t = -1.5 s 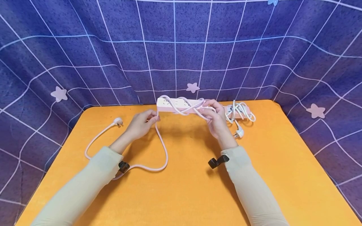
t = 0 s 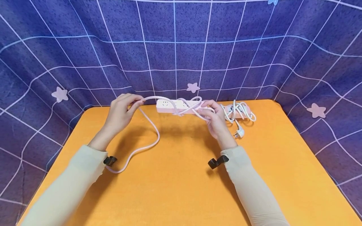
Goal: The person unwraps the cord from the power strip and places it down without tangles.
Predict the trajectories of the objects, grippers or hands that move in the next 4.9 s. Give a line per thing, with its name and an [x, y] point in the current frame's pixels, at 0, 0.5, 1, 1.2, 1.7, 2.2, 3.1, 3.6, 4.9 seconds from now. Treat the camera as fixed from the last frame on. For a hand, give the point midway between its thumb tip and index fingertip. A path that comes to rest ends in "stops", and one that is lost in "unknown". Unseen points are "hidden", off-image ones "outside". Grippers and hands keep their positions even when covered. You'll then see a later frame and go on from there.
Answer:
left hand: [139, 101] [138, 107] [131, 109] [134, 115] [136, 126] [135, 136] [133, 145] [136, 143] [164, 128]

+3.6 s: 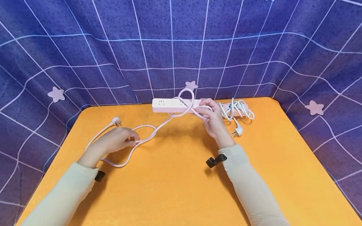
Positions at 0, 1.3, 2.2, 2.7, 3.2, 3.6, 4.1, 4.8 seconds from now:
left hand: [134, 143] [162, 127] [160, 123] [155, 118] [148, 113] [147, 106] [143, 102] [131, 107]

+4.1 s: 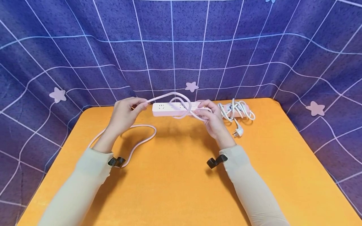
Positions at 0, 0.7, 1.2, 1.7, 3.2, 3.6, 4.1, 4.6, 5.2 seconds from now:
left hand: [144, 103] [132, 108] [116, 115] [107, 132] [116, 158] [128, 140] [154, 135] [163, 139] [165, 141]

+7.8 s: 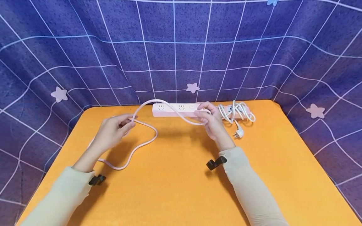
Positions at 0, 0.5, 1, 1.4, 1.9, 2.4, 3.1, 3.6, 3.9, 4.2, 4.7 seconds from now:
pink power strip with pink cord: [179, 110] [180, 110] [178, 110] [176, 111] [171, 110] [167, 111] [161, 111] [155, 111] [152, 112] [149, 113] [144, 113]
left hand: [132, 120] [126, 129] [121, 142] [120, 153] [118, 166] [112, 173] [116, 172] [111, 176] [110, 178] stops
right hand: [194, 111] [194, 111] [192, 112] [190, 111] [185, 109] [181, 111] [173, 110] [163, 111] [159, 112] [155, 112] [152, 111]

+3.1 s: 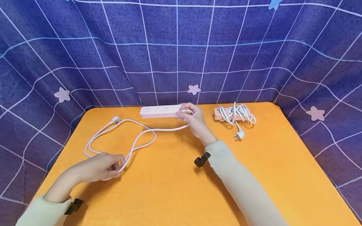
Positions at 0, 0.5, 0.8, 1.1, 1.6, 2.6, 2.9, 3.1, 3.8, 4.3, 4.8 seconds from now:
pink power strip with pink cord: [163, 112] [157, 112] [155, 113] [151, 114] [147, 114] [139, 115] stops
left hand: [118, 172] [113, 176] [112, 178] [111, 180] [112, 179] [110, 177] [110, 178] [112, 175] [133, 135] [147, 120] [162, 116]
right hand: [175, 112] [165, 112] [161, 113] [157, 113] [154, 112] [152, 115] [151, 116] [152, 115] [179, 100] [226, 93] [250, 102]

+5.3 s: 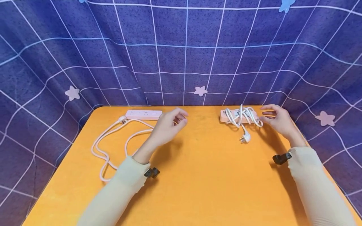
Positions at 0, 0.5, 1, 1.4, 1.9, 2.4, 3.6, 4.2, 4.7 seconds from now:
peach power strip with white cord: [239, 116] [239, 116] [239, 116] [238, 116] [238, 116] [237, 116] [237, 116] [236, 115] [230, 110]
left hand: [184, 119] [190, 122] [189, 123] [188, 124] [191, 126] [214, 130] [248, 137] [238, 135] [221, 132]
right hand: [257, 114] [252, 116] [249, 117] [249, 119] [247, 119] [247, 118] [246, 119] [245, 117] [241, 112]

